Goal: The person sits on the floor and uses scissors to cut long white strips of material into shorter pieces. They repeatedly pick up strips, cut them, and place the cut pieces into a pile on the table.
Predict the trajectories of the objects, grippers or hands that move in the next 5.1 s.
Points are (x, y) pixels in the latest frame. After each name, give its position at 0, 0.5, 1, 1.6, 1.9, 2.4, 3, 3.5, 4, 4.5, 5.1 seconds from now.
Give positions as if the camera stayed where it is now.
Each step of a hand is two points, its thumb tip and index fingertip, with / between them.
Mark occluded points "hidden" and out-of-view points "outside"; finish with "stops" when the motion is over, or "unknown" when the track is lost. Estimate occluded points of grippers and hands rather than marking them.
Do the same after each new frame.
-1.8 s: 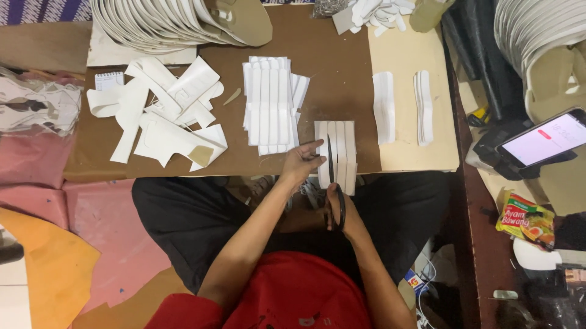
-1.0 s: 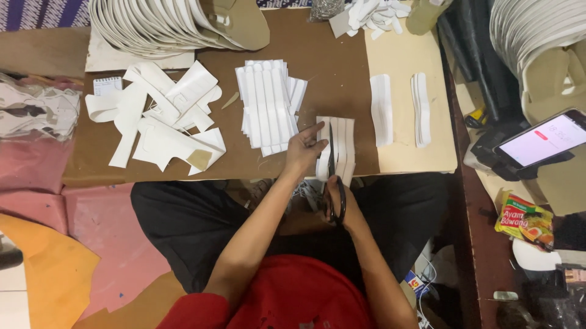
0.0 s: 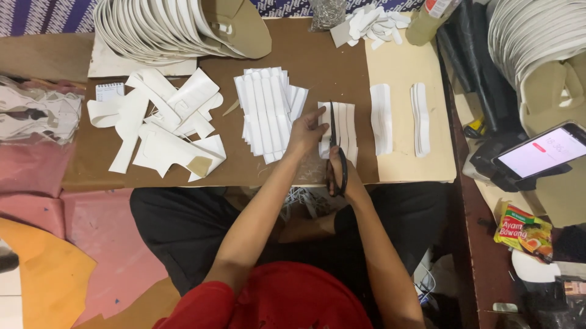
large black scissors: (334, 151) (332, 149) (342, 161) (341, 171) (341, 172) (342, 178) (343, 178) (344, 185) (345, 186) (343, 181) (333, 185)
narrow white strip: hidden hidden (308, 127) (312, 158) (312, 159) (307, 150) (309, 150) (304, 147) (304, 146) (323, 121) (318, 116)
left hand: (327, 125)/(325, 109) (325, 123)/(322, 106) (322, 96)/(323, 95) (334, 132)/(335, 143) (336, 132)/(334, 143) (335, 143)/(327, 152) (335, 144)/(331, 149) (330, 149)/(326, 153) (332, 156)/(324, 155) (341, 143)/(324, 118) (331, 149)/(321, 128)
right hand: (333, 142)/(325, 171) (329, 140)/(324, 168) (343, 170)/(328, 175) (347, 185)/(322, 180) (343, 186)/(325, 183) (348, 193)/(331, 196) (351, 194)/(327, 202) (353, 198)/(337, 208) (351, 199)/(334, 212) (360, 189)/(325, 207) (330, 196)/(316, 207)

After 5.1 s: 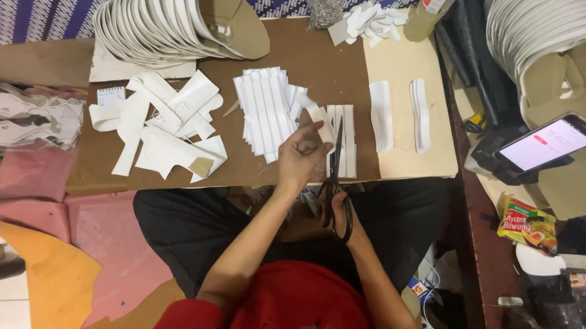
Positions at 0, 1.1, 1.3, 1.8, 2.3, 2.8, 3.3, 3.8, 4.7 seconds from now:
large black scissors: (333, 183) (330, 185) (330, 185) (330, 186) (327, 193) (325, 192) (325, 193) (330, 185) (329, 186)
narrow white strip: (317, 115) (320, 126) (320, 123) (320, 126) (313, 128) (316, 137) (314, 137) (321, 150) (321, 169)
left hand: (331, 147)/(321, 126) (322, 148)/(316, 123) (322, 148)/(316, 123) (324, 147)/(318, 119) (314, 137)/(308, 115) (315, 149)/(309, 128) (315, 148)/(310, 126) (325, 160)/(319, 133) (321, 155)/(314, 129)
right hand: (331, 194)/(317, 206) (335, 197)/(318, 209) (337, 194)/(320, 210) (333, 193)/(322, 213) (331, 200)/(319, 219) (328, 198)/(314, 218) (326, 201)/(314, 220) (331, 191)/(316, 203) (330, 194)/(316, 209)

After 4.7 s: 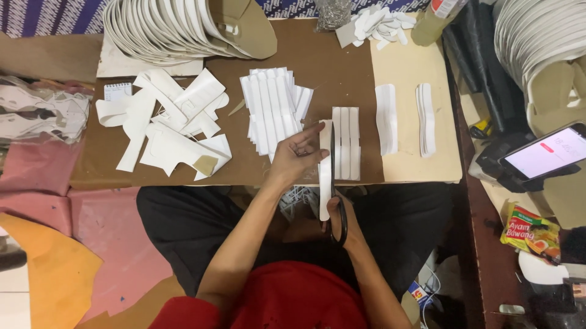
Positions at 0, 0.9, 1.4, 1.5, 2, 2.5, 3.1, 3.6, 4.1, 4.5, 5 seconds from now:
large black scissors: (333, 187) (328, 189) (330, 194) (330, 195) (333, 196) (337, 200) (343, 203) (350, 184) (361, 158) (364, 155) (365, 152)
narrow white strip: (325, 170) (303, 167) (309, 149) (309, 149) (312, 143) (305, 148) (305, 161) (291, 171) (334, 184) stops
left hand: (326, 156)/(320, 130) (317, 137)/(313, 130) (313, 141)/(318, 146) (315, 141)/(319, 147) (314, 138)/(319, 148) (314, 146)/(314, 152) (306, 161)/(309, 165) (308, 149)/(320, 145) (325, 154)/(319, 154) (316, 162)/(312, 155) (322, 163)/(317, 161)
right hand: (334, 195)/(319, 210) (318, 194)/(317, 207) (324, 202)/(323, 212) (323, 201)/(322, 211) (323, 202)/(324, 212) (334, 210)/(322, 214) (339, 213)/(343, 228) (340, 194)/(340, 206) (328, 176)/(347, 176) (333, 173)/(351, 174) (332, 166)/(350, 167)

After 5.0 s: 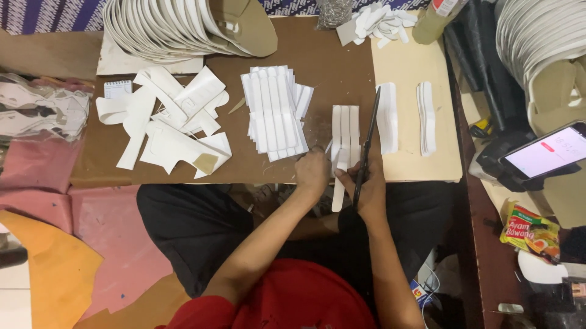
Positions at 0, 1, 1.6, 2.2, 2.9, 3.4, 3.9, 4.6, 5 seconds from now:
large black scissors: (366, 151) (359, 156) (369, 160) (368, 187) (349, 214) (347, 198) stops
white sheet marked with strips: (345, 140) (345, 140) (345, 140) (346, 144) (352, 129) (357, 134) (358, 132) (359, 135) (357, 145)
narrow white strip: (340, 180) (322, 125) (328, 79) (328, 88) stops
left hand: (323, 161)/(318, 160) (321, 117)/(313, 114) (334, 95)/(326, 95) (345, 142)/(334, 139) (341, 151)/(344, 126) (341, 161)/(344, 134) (345, 159)/(345, 132) (346, 160)/(346, 131) (345, 164)/(342, 136)
right hand: (333, 164)/(351, 166) (335, 159)/(354, 136) (345, 169)/(360, 164) (350, 197)/(352, 205) (342, 223)/(333, 221) (346, 202)/(333, 211) (350, 205)/(334, 216) (350, 204)/(341, 225) (350, 206)/(337, 220)

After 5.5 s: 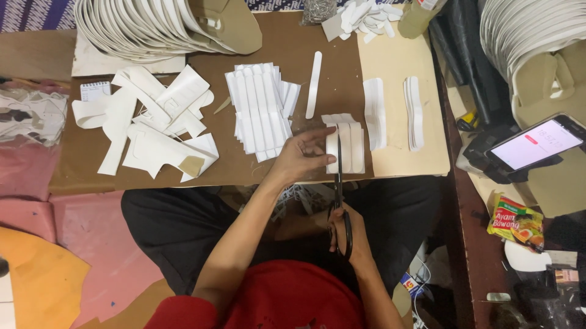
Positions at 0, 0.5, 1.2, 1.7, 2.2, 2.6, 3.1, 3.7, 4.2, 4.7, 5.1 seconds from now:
large black scissors: (340, 196) (339, 195) (340, 196) (344, 190) (340, 184) (341, 184) (342, 185) (345, 175) (346, 166) (340, 170) (340, 179)
white sheet marked with strips: (345, 143) (344, 133) (344, 117) (349, 132) (344, 142) (347, 143) (348, 142) (354, 141) (353, 138) (341, 155) (341, 155)
narrow white strip: hidden hidden hidden hidden hidden hidden hidden hidden (338, 153) (313, 144) (314, 153)
left hand: (336, 161)/(333, 130) (332, 163)/(329, 134) (336, 162)/(330, 125) (340, 178)/(338, 130) (332, 158)/(326, 134) (337, 157)/(331, 132) (339, 156)/(332, 127) (342, 143)/(336, 115) (342, 138)/(336, 113) (326, 119)/(320, 113) (332, 124)/(327, 126)
right hand: (335, 203)/(329, 226) (339, 198)/(328, 220) (340, 204)/(327, 224) (347, 197)/(330, 216) (343, 193)/(324, 204) (340, 192)/(323, 203) (342, 187)/(330, 207) (349, 171)/(336, 190) (344, 164)/(337, 188) (334, 186)/(331, 190) (334, 196)/(333, 199)

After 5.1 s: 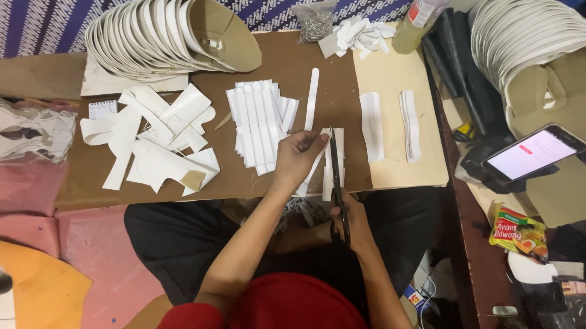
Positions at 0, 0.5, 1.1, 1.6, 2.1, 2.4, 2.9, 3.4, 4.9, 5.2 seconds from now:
large black scissors: (338, 190) (346, 195) (348, 203) (350, 205) (341, 196) (342, 190) (340, 197) stops
narrow white strip: (312, 165) (306, 165) (301, 158) (296, 164) (300, 127) (311, 140) (320, 123) (330, 128) (333, 142) (334, 145)
left hand: (328, 137)/(325, 139) (329, 141)/(325, 142) (326, 160)/(325, 156) (333, 164)/(330, 159) (333, 142)/(324, 131) (339, 154)/(330, 140) (334, 151)/(323, 131) (337, 157)/(330, 129) (336, 165)/(330, 130) (336, 167)/(329, 129)
right hand: (332, 207)/(332, 210) (339, 211)/(347, 222) (348, 225)/(342, 227) (355, 225)/(351, 235) (342, 212)/(326, 223) (344, 201)/(324, 203) (347, 209)/(326, 219) (348, 208)/(330, 219) (346, 205)/(335, 223) (339, 207)/(335, 226)

